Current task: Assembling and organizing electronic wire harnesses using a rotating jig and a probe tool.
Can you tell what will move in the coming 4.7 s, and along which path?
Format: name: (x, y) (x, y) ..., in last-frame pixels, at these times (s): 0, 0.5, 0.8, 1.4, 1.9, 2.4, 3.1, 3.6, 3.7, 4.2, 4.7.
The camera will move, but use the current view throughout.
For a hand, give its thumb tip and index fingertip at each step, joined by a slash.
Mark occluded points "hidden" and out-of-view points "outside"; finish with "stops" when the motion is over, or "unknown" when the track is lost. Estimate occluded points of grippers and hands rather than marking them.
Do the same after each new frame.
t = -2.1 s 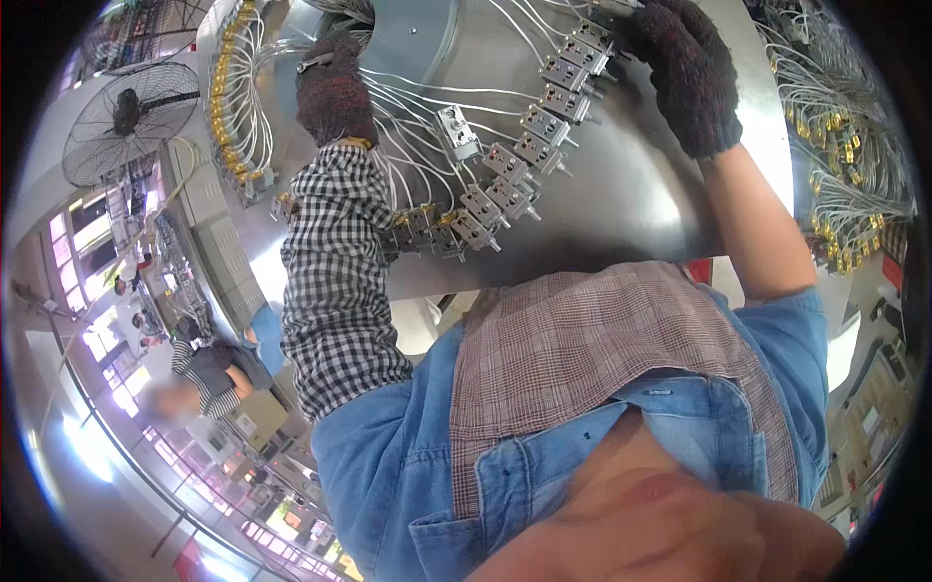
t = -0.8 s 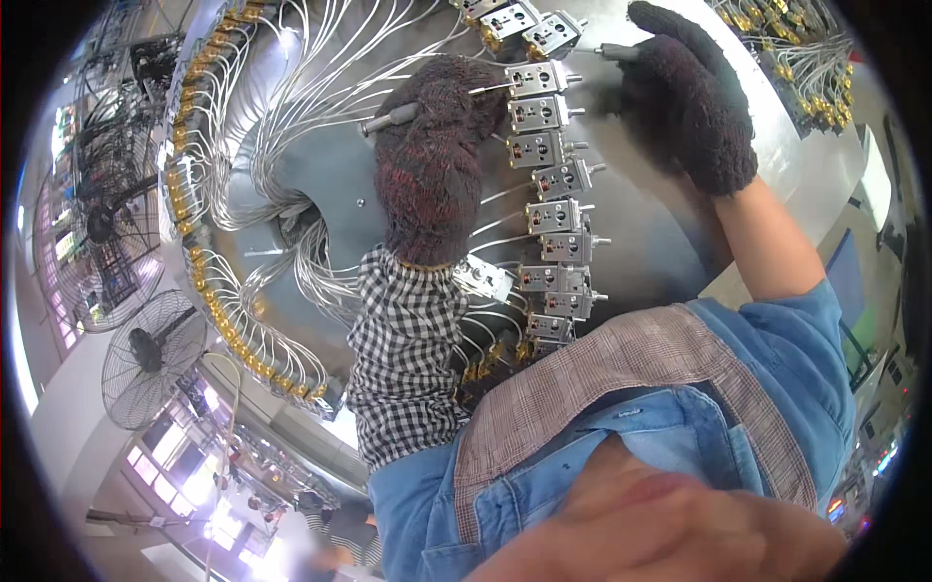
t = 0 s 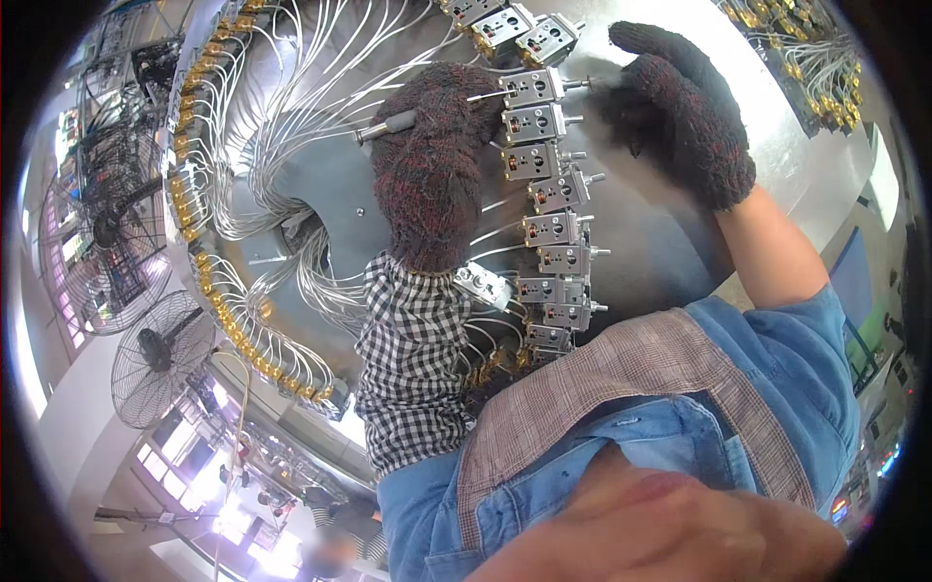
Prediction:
left hand: (478, 112)/(474, 85) (413, 101)/(419, 73) (433, 110)/(449, 85) (451, 106)/(461, 67) (477, 119)/(461, 89) (438, 103)/(451, 76) (434, 108)/(443, 83) (431, 111)/(454, 77) (438, 98)/(453, 72) (431, 105)/(436, 69) (425, 110)/(442, 80)
right hand: (615, 109)/(611, 63) (634, 63)/(607, 42) (623, 78)/(601, 43) (620, 108)/(608, 41) (630, 97)/(611, 37) (620, 68)/(611, 14) (628, 42)/(613, 42) (617, 48)/(604, 36) (625, 51)/(606, 26) (626, 48)/(616, 35) (633, 65)/(609, 43)

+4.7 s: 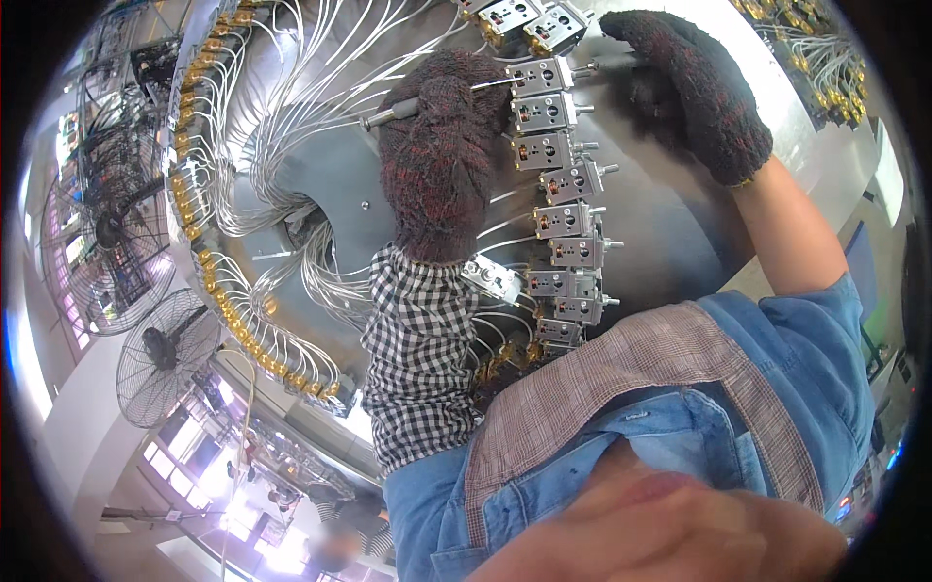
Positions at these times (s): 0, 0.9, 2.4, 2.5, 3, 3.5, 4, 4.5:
slim silver screwdriver: (418, 105) (411, 110) (418, 132) stops
dark-handled probe tool: (620, 64) (633, 64) (620, 103) stops
left hand: (431, 100)/(448, 69) (444, 102)/(459, 73) (446, 125)/(453, 87) (443, 132)/(456, 90) (439, 131)/(449, 94) (436, 122)/(462, 93) (451, 123)/(464, 91) (448, 121)/(464, 89)
right hand: (642, 54)/(617, 32) (648, 65)/(645, 19) (652, 95)/(636, 49) (634, 113)/(618, 65) (646, 89)/(622, 63) (653, 68)/(626, 49) (650, 85)/(624, 58) (645, 90)/(622, 60)

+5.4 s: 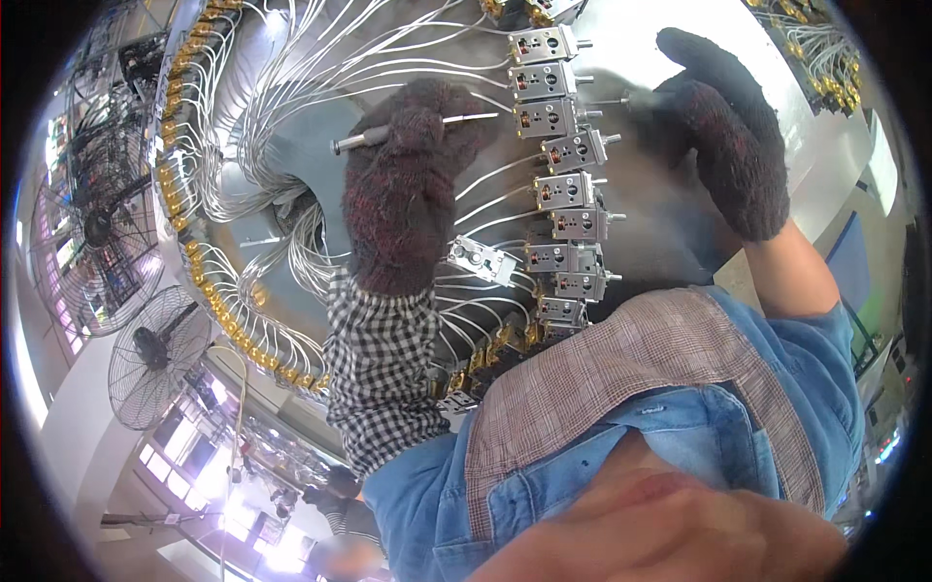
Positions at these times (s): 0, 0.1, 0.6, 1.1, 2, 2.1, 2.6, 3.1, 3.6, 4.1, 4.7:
slim silver screwdriver: (396, 131) (406, 148) (428, 136) (433, 133) (437, 130) (433, 132) (446, 127) (452, 123) (456, 120) (457, 121) (444, 125)
dark-handled probe tool: (650, 99) (643, 104) (625, 111) (630, 110) (630, 109) (629, 109) (650, 114) (662, 115) (657, 113) (654, 111) (645, 111)
left hand: (426, 129)/(446, 92) (398, 134)/(428, 111) (448, 132)/(472, 111) (434, 130)/(447, 106) (449, 126)/(476, 97) (451, 130)/(469, 101) (453, 127)/(480, 92) (477, 131)/(493, 92) (439, 119)/(473, 87) (503, 135)/(501, 91) (443, 115)/(470, 90)
right hand: (683, 80)/(658, 41) (676, 92)/(658, 41) (662, 100)/(639, 55) (665, 97)/(646, 62) (663, 82)/(640, 52) (661, 90)/(634, 72) (687, 93)/(660, 56) (681, 104)/(658, 80) (679, 103)/(659, 72) (677, 106)/(667, 54) (668, 98)/(647, 66)

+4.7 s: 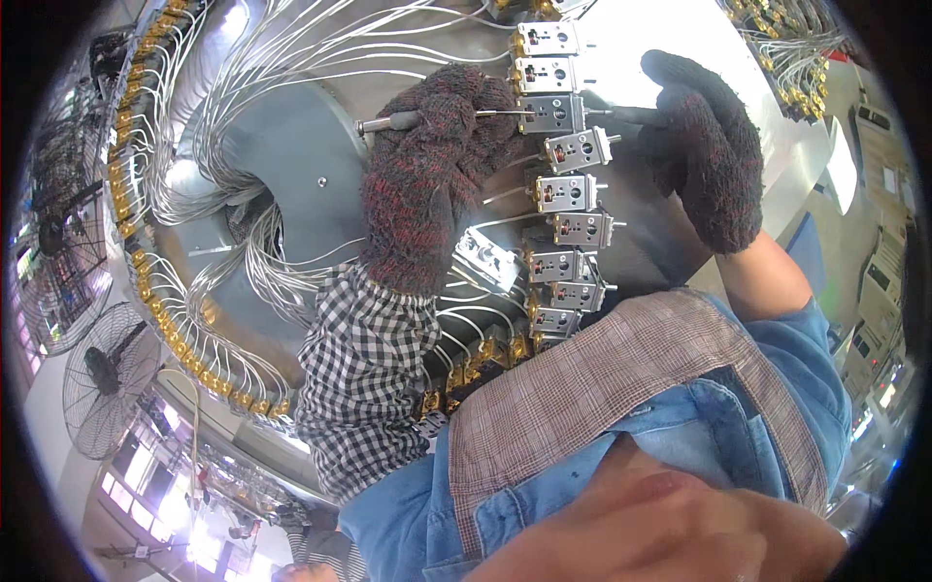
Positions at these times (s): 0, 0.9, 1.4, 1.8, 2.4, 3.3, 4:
slim silver screwdriver: (430, 118) (407, 95) (541, 106) (630, 127) (630, 127) (630, 127) hidden
dark-handled probe tool: (638, 115) (635, 78) (617, 108) (637, 69) (637, 69) (637, 69) hidden
bundle of wired metal thermostats: (274, 292) (274, 292) (274, 292) (311, 262) (301, 283) (219, 302) (193, 315)
bundle of wired metal thermostats: (255, 65) (255, 65) (255, 65) (255, 65) (253, 46) (241, 77) (133, 193)
left hand: (438, 102)/(467, 78) (462, 83)/(470, 67) (571, 98)/(557, 39) (269, 218)/(232, 224) (257, 265)/(243, 268) (220, 262)/(191, 237) (212, 235)/(197, 215)
right hand: (668, 102)/(645, 70) (686, 92)/(661, 61) (658, 115)/(651, 63) (520, 13)/outside (267, 84)/(225, 89) (243, 103)/(243, 94) (160, 140)/(156, 178)

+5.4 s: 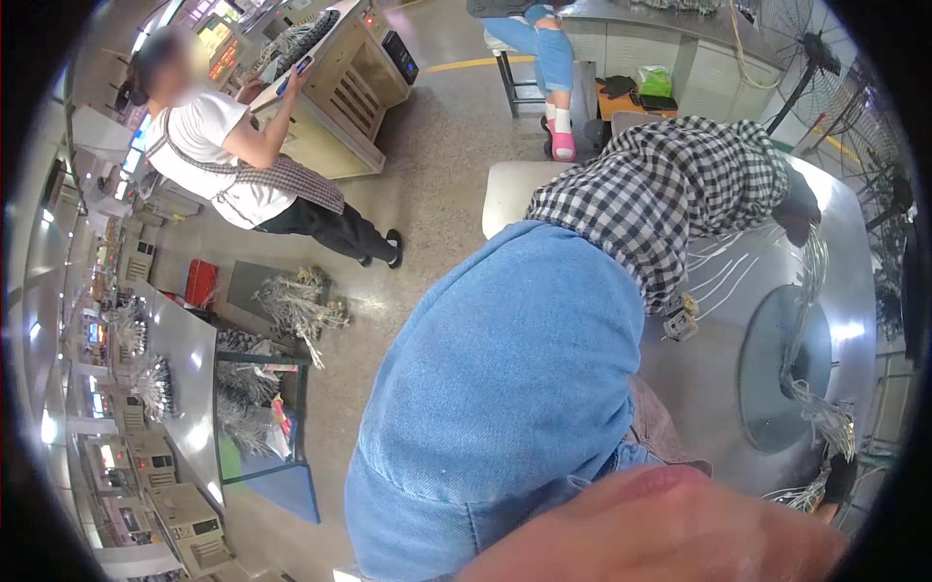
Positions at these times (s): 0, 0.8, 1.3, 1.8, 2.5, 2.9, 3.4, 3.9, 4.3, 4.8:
bundle of wired metal thermostats: (757, 240) (765, 210) (748, 198) (746, 205) (748, 205) (696, 169) (557, 221) (351, 365) (256, 468) (225, 484)
bundle of wired metal thermostats: (823, 451) (840, 450) (810, 487) (818, 419) (818, 419) (818, 399) (839, 263) (657, 107) (330, 189) (188, 266)
left hand: (793, 235)/(797, 228) (800, 194)/(802, 181) (786, 161)/(790, 153) (793, 162)/(791, 152) (783, 168)/(785, 164) (714, 103)/(698, 85) (551, 155)/(522, 150) (293, 369)/(285, 369) (231, 473)/(231, 480) (218, 517)/(226, 520)
right hand: (841, 460)/(849, 453) (848, 469)/(855, 461) (857, 465)/(863, 452) (863, 377)/(865, 382) (861, 390)/(862, 379) (865, 375)/(863, 368) (878, 210)/(874, 204) (695, 36)/(686, 30) (319, 138)/(327, 141) (183, 239)/(185, 238)

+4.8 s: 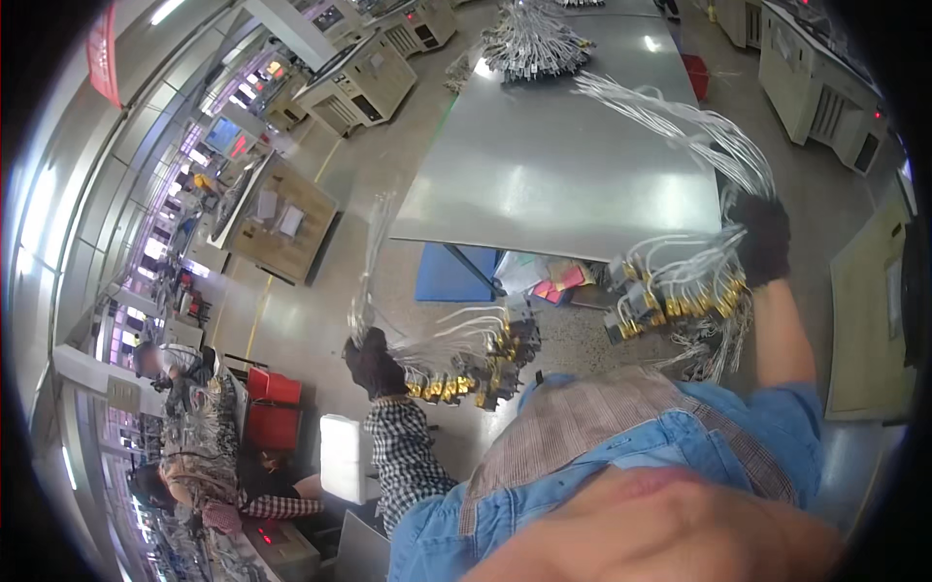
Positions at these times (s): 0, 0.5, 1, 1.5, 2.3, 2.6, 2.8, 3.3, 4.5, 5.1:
bundle of wired metal thermostats: (422, 349) (452, 181) (534, 102) (523, 108) hidden hidden hidden hidden hidden hidden
bundle of wired metal thermostats: (714, 240) (622, 129) (553, 82) (570, 100) (437, 115) hidden hidden hidden hidden hidden
left hand: (373, 334)/(375, 335) (425, 155)/(416, 158) (535, 68)/(522, 72) (529, 92)/(517, 86) (455, 418)/(442, 427) (509, 519)/(500, 528) (532, 571)/(527, 578) outside outside outside
right hand: (744, 201)/(743, 196) (653, 106)/(652, 110) (576, 64)/(582, 73) (580, 87)/(604, 85) (459, 324)/(444, 315) (454, 450)/(435, 445) (455, 569)/(439, 562) outside outside outside

